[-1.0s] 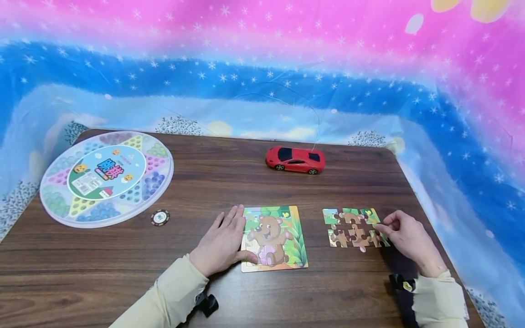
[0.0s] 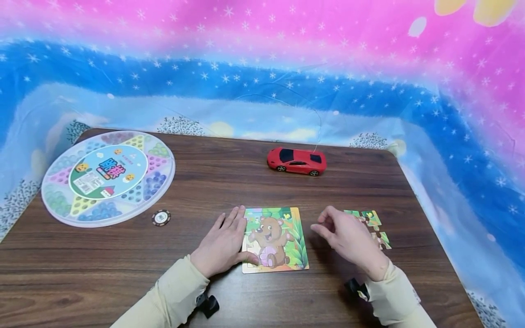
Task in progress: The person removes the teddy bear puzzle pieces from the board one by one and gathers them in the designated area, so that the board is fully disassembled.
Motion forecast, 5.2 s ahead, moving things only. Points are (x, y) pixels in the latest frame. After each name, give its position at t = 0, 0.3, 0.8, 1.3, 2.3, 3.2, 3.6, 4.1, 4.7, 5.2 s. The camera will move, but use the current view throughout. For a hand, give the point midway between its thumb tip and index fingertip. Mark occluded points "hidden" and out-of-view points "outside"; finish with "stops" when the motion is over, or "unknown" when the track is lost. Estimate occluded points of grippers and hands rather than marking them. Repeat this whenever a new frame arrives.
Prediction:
right hand: (309, 224) (287, 231) (263, 245) (258, 249) (254, 250) stops

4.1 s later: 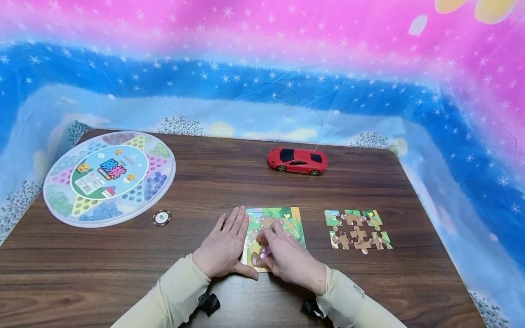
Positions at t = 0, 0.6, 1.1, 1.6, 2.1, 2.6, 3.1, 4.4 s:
yellow-green corner puzzle piece with bear foot: (256, 256) (256, 256) (255, 257) (274, 254) (330, 249) (346, 263) stops
right hand: (253, 248) (255, 246) (253, 248) (272, 245) (324, 241) (340, 250) stops

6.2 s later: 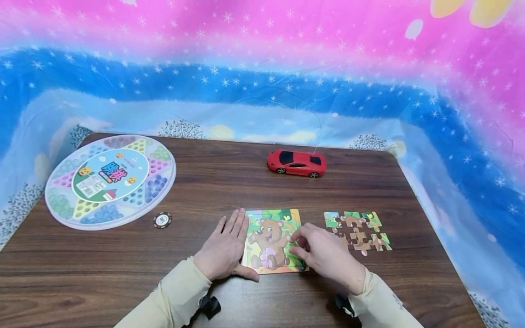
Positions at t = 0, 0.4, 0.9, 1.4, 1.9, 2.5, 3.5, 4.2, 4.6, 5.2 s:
pink and brown puzzle piece with bear belly: (275, 258) (275, 258) (275, 258) (274, 258) (274, 258) (273, 258) (273, 260) (276, 260) (282, 257) (354, 243)
right hand: (285, 243) (271, 249) (270, 252) (271, 252) (271, 252) (271, 252) (275, 253) (280, 252) (285, 248) (351, 236)

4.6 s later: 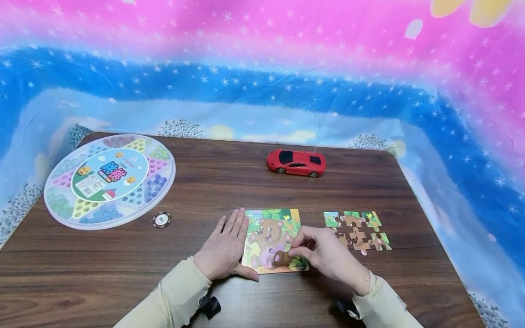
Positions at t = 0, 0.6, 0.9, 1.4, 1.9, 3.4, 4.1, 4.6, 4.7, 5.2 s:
pink and brown puzzle piece with bear belly: (281, 257) (354, 243) (373, 264) (368, 264) stops
right hand: (285, 247) (351, 236) (365, 252) (364, 254) (363, 255) (362, 256) (347, 239) (312, 233) (305, 233) (290, 248)

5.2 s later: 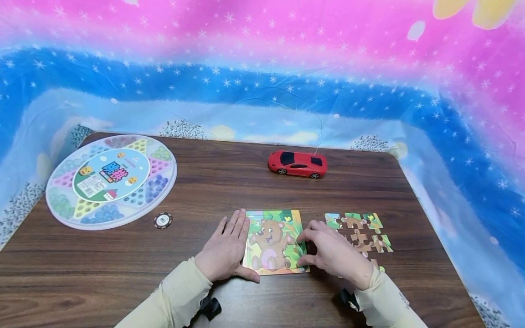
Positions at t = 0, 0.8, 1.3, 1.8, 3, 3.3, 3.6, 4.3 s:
green leafy corner puzzle piece: (295, 258) (295, 257) (295, 257) (296, 256) (371, 248) (396, 253) (397, 266) (395, 268)
right hand: (291, 250) (290, 254) (291, 253) (292, 253) (365, 239) (387, 242) (388, 252) (385, 257)

